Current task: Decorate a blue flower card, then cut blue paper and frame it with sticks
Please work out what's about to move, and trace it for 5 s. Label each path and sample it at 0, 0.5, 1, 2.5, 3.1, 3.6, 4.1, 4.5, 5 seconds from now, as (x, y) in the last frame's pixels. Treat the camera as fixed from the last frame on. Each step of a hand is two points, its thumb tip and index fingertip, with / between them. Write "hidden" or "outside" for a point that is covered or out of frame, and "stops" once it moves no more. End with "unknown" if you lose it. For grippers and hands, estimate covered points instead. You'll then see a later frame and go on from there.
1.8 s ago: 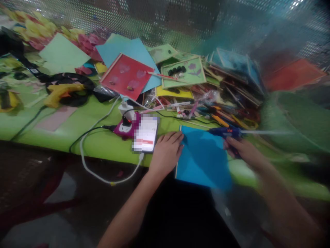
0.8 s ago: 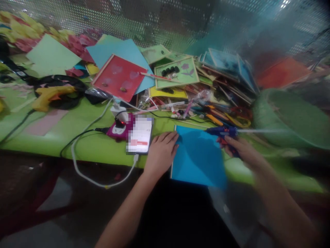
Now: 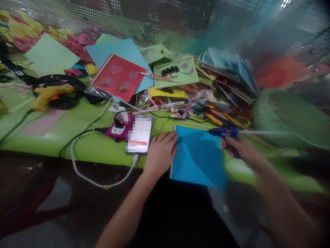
blue hot glue gun: (228, 134) (230, 134) (229, 135) (241, 138) (243, 137) (235, 136) (244, 137) stops
right hand: (224, 136)/(224, 148) (225, 137)/(227, 149) (226, 137)/(226, 149) (237, 141)/(237, 152) (238, 140)/(238, 152) (231, 139)/(231, 149) (241, 139)/(236, 147) (239, 140)/(235, 148) (237, 139)/(235, 149)

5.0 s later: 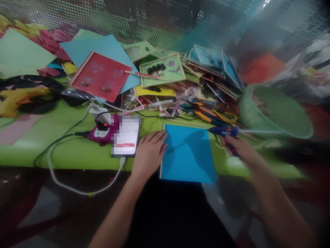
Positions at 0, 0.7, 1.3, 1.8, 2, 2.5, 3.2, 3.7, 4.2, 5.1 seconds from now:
blue hot glue gun: (228, 132) (224, 131) (228, 133) (218, 131) (222, 131) (222, 132) (254, 142) (256, 147) hidden hidden
right hand: (224, 135)/(223, 145) (219, 135)/(219, 144) (224, 135)/(223, 145) (214, 134)/(214, 144) (218, 135)/(217, 143) (218, 134)/(217, 144) (255, 137)/(244, 142) (256, 141)/(248, 145) unknown

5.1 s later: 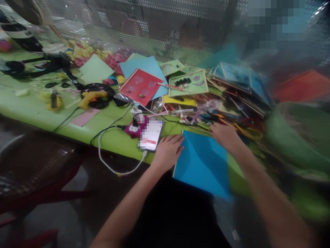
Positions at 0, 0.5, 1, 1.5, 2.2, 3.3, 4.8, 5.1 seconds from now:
thin wooden stick: (199, 129) (200, 134) (199, 135) (199, 135) (205, 136) stops
left hand: (183, 145)/(185, 137) (180, 133)/(182, 129) (180, 134)/(183, 130) (181, 135)/(185, 131) stops

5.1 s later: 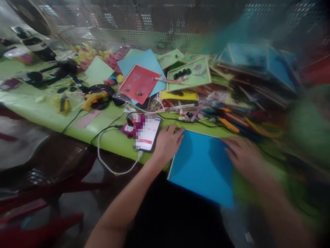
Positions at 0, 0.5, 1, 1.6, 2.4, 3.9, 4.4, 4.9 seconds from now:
blue paper sheet with stick edging: (203, 165) (203, 165) (203, 165) (203, 165) (203, 165) (205, 167) (207, 164) (219, 159)
thin wooden stick: (205, 134) (208, 134) (207, 134) (205, 133) (205, 133) (206, 134) (212, 129) (220, 119)
left hand: (181, 134)/(184, 129) (181, 134)/(184, 127) (181, 134)/(185, 128) (180, 133)/(183, 126) (178, 134)/(177, 136) (176, 133)/(179, 125) (186, 128)/(183, 114) (189, 120)/(188, 106)
right hand: (226, 147)/(221, 138) (235, 143)/(228, 138) (233, 145)/(225, 140) (232, 145)/(225, 138) (230, 146)/(224, 139) (231, 143)/(227, 139) (239, 139)/(234, 131) (241, 123)/(235, 126)

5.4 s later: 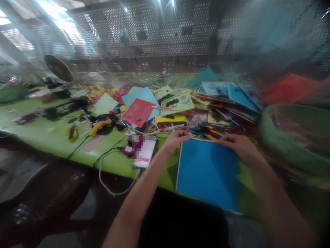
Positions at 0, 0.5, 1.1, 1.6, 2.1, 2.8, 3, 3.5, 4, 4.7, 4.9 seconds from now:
blue paper sheet with stick edging: (208, 172) (207, 177) (209, 172) (210, 174) (210, 172) (215, 180) (215, 180) (215, 178) (215, 176) (217, 170) (217, 170)
thin wooden stick: (207, 141) (204, 147) (203, 141) (202, 144) (201, 143) (199, 147) (199, 147) (199, 147) (202, 145) (206, 141) (206, 141)
left hand: (192, 137)/(188, 139) (192, 146)/(188, 148) (188, 142)/(184, 144) (191, 147)/(188, 148) (191, 146)/(186, 147) (192, 150)/(191, 152) (192, 150)/(191, 152) (191, 150)/(189, 152) (191, 149)/(187, 151) (186, 144)/(182, 148) (187, 145)/(182, 148)
right hand: (215, 140)/(218, 144) (211, 146)/(215, 149) (220, 136)/(225, 142) (217, 139)/(221, 142) (220, 136)/(222, 141) (214, 141)/(219, 142) (214, 141)/(219, 142) (215, 140)/(219, 141) (218, 138)/(222, 138) (223, 136)/(227, 136) (223, 136)/(227, 136)

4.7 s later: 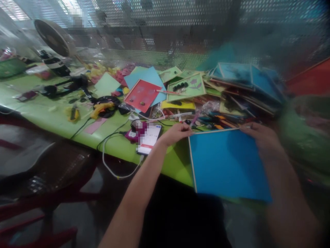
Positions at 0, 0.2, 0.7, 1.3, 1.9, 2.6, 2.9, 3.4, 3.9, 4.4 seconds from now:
blue paper sheet with stick edging: (227, 163) (227, 163) (216, 174) (214, 179) (213, 184) (214, 181) (212, 177) (208, 177) (206, 164) (207, 167)
thin wooden stick: (216, 132) (216, 131) (201, 141) (197, 146) (192, 152) (190, 155) (190, 150) (187, 152) (182, 148) (179, 157)
left hand: (194, 134)/(188, 137) (195, 134)/(188, 138) (201, 142)/(200, 144) (202, 145)/(200, 147) (205, 146)/(204, 148) (209, 148)/(204, 149) (205, 142)/(200, 145) (204, 137)/(200, 140) (194, 128)/(189, 132) (185, 136)/(182, 136)
right hand: (237, 128)/(242, 128) (237, 128)/(242, 128) (220, 133)/(224, 136) (217, 134)/(222, 138) (212, 137)/(218, 142) (211, 138)/(215, 144) (214, 136)/(214, 143) (213, 138)/(216, 144) (219, 136)/(220, 139) (228, 130)/(229, 132)

